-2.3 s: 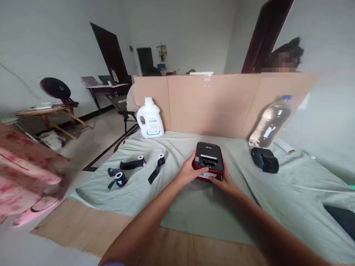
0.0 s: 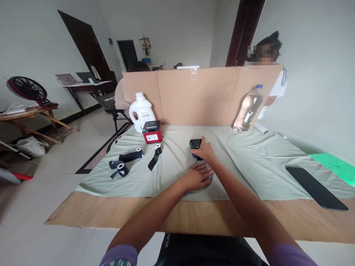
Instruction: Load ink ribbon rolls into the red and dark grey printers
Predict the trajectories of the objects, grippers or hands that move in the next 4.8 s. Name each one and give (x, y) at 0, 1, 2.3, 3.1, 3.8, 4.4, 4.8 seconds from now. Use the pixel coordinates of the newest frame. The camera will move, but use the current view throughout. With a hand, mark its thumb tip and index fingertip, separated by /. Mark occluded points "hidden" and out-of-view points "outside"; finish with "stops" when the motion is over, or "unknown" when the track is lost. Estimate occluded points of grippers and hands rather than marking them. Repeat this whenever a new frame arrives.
right hand: (192, 150)/(204, 137) (206, 149)/(203, 146) (207, 148)/(203, 147) (205, 151)/(202, 146) stops

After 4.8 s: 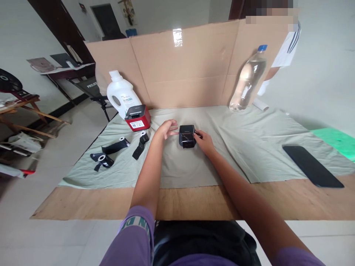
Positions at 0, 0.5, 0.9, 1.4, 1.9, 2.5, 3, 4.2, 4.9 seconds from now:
left hand: (178, 122)/(177, 122) (181, 128)/(179, 126) (181, 132)/(179, 130) (181, 133)/(179, 130) (180, 134)/(178, 131) (181, 133)/(180, 132) (181, 133)/(180, 132) (184, 131)/(180, 133) (183, 133)/(178, 134)

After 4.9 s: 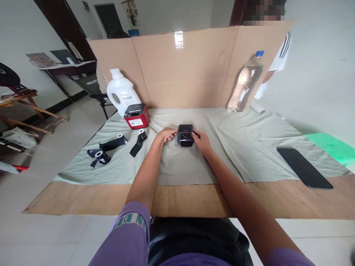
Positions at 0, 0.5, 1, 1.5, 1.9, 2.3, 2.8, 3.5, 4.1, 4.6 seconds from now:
left hand: (181, 131)/(175, 133) (178, 132)/(177, 131) (174, 135)/(178, 134) (173, 134)/(177, 133) (173, 136)/(177, 130) stops

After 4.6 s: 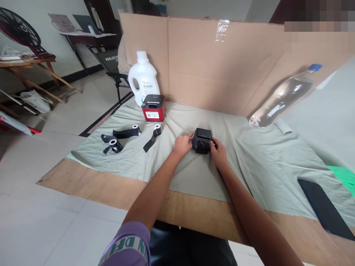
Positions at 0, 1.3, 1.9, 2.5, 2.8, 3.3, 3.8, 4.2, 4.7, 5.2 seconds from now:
black ink ribbon roll: (157, 130) (157, 130) (157, 130) (157, 130) (157, 130) (157, 130) (157, 130) (159, 130) (160, 130) (198, 125)
black ink ribbon roll: hidden hidden (202, 136) (203, 132) (143, 119) (135, 136) (135, 142) (138, 142) stops
left hand: (188, 141)/(194, 136) (192, 138)/(194, 127) (200, 129)/(204, 126) (198, 133)/(202, 128) (146, 123)/(141, 124) (138, 138)/(130, 136) (139, 141)/(131, 139) (161, 130)/(160, 122) (163, 128)/(161, 126) (199, 118)/(198, 122)

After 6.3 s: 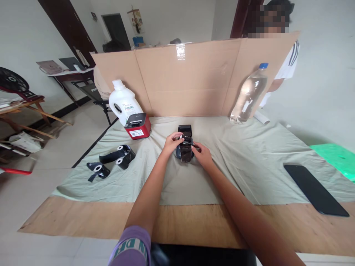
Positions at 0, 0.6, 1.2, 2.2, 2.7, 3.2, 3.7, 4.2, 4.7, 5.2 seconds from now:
left hand: (184, 139)/(183, 134) (182, 141)/(185, 136) (182, 155)/(189, 143) (180, 155)/(186, 154) (181, 158)/(186, 155) (182, 159)/(187, 157) (182, 159)/(187, 157) (179, 156)/(180, 141) stops
right hand: (192, 147)/(192, 142) (192, 147)/(192, 142) (193, 147)/(192, 142) (187, 128)/(188, 125) (184, 139)/(183, 135) (185, 143)/(183, 136) (185, 143)/(183, 137) (185, 143)/(183, 136) (189, 144)/(185, 134) (188, 144)/(185, 136)

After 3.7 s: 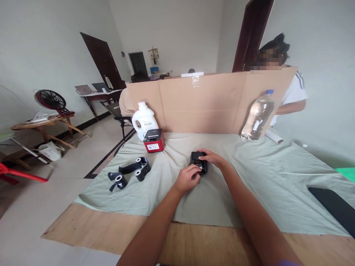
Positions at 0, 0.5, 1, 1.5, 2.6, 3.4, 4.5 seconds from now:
left hand: (197, 174)/(203, 172) (194, 171)/(195, 156) (196, 172)/(197, 158) (196, 173)/(196, 158) (193, 158)/(193, 158) (194, 158)/(193, 156) (197, 158)/(193, 155)

